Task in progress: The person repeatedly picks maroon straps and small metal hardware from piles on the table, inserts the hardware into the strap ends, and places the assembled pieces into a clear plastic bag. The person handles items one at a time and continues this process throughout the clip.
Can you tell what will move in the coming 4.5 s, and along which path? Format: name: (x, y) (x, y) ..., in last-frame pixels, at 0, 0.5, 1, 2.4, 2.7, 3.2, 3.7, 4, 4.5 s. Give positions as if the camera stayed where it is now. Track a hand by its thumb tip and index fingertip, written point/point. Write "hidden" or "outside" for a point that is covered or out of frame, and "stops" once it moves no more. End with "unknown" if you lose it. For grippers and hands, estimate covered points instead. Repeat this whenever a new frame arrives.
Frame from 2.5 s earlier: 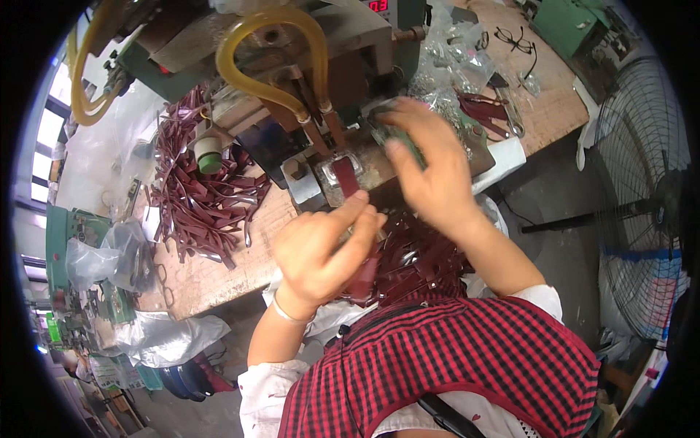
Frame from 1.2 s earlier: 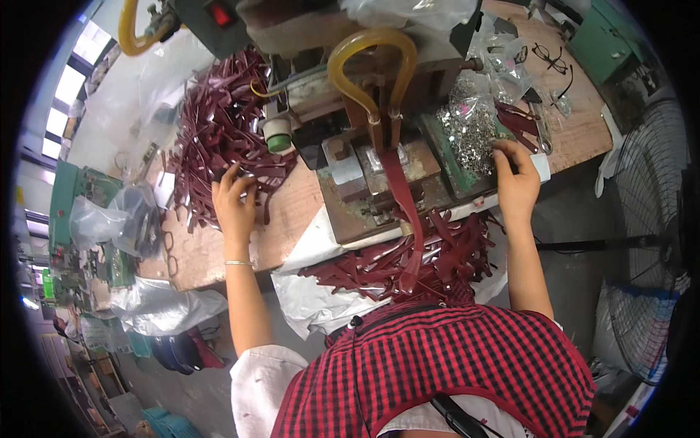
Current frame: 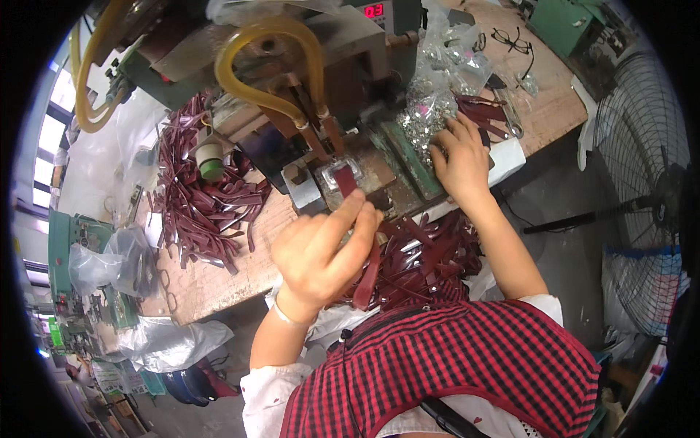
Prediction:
maroon strap: (367, 235) (395, 215) (392, 209) hidden hidden hidden hidden hidden hidden
small metal clip: hidden hidden hidden hidden hidden hidden hidden (351, 150) (330, 178)
left hand: (364, 215)/(366, 212) (373, 217)/(371, 208) (217, 224)/(218, 215) (381, 224)/(373, 218) (385, 225)/(375, 220) (270, 228)/(276, 214) (210, 245)/(207, 242) (217, 221)/(214, 220) (273, 250)/(263, 234)
right hand: (438, 146)/(438, 135) (438, 118)/(436, 111) (430, 123)/(426, 114) (408, 144)/(412, 124) (431, 138)/(434, 130) (427, 123)/(427, 116) (460, 148)/(458, 137) (357, 143)/(356, 118) (344, 175)/(349, 116)

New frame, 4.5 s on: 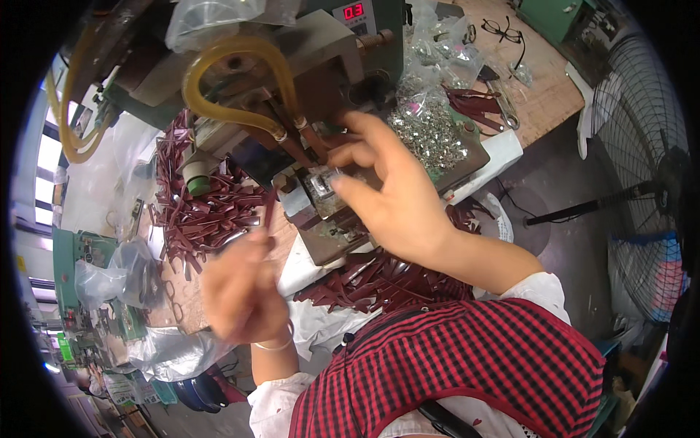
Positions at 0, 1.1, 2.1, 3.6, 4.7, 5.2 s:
maroon strap: (262, 235) (363, 228) (363, 228) hidden hidden hidden
maroon strap: hidden hidden (245, 228) (360, 229) (360, 229) hidden
maroon strap: hidden hidden hidden hidden (224, 222) (362, 236)
small metal clip: hidden hidden hidden (457, 118) (339, 159) (328, 172)
left hand: (268, 259)/(258, 244) (207, 247)/(204, 242) (259, 241)/(241, 220) (276, 253)/(278, 251) (223, 220)/(229, 217) (357, 233)/(361, 228)
right hand: (337, 179)/(340, 118) (432, 126)/(433, 121) (344, 160)/(345, 129) (452, 124)/(452, 120) (343, 163)/(344, 128) (403, 149)/(397, 125)

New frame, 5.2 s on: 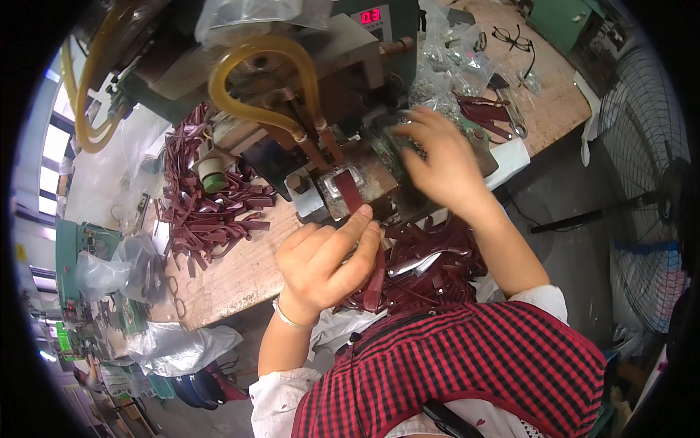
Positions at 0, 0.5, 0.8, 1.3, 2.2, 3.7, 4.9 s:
maroon strap: (370, 238) (368, 231) (390, 222) (390, 222) hidden hidden hidden
maroon strap: hidden hidden hidden hidden (237, 218) (398, 218) hidden
small metal clip: hidden hidden hidden (461, 134) (342, 184) hidden hidden
left hand: (366, 234)/(371, 229) (367, 232)/(371, 222) (240, 283)/(229, 278) (244, 229)/(243, 212) (242, 229)/(237, 218) (269, 240)/(265, 238) (375, 227)/(375, 220)
right hand: (413, 153)/(407, 130) (406, 131)/(407, 123) (466, 132)/(461, 126) (462, 140)/(460, 131) (351, 184)/(347, 124) (446, 131)/(445, 123) (412, 153)/(409, 130)

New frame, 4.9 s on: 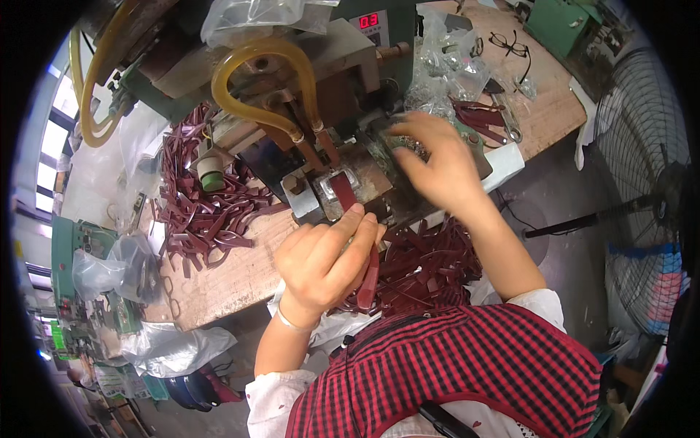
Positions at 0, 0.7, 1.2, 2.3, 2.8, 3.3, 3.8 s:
maroon strap: hidden hidden hidden (321, 252) (362, 234) (329, 245) (329, 245)
small metal clip: hidden hidden (395, 148) (342, 179) hidden hidden hidden
small metal clip: hidden hidden hidden hidden hidden (428, 126) (455, 150)
left hand: (370, 229)/(369, 222) (293, 259)/(290, 252) (254, 218)/(253, 205) (320, 249)/(312, 241) (373, 224)/(372, 222) (209, 237)/(206, 228) (227, 224)/(225, 217)
right hand: (407, 156)/(404, 134) (454, 103)/(456, 103) (404, 153)/(405, 141) (403, 164)/(401, 138) (405, 132)/(409, 128) (429, 128)/(429, 128) (454, 156)/(456, 147)

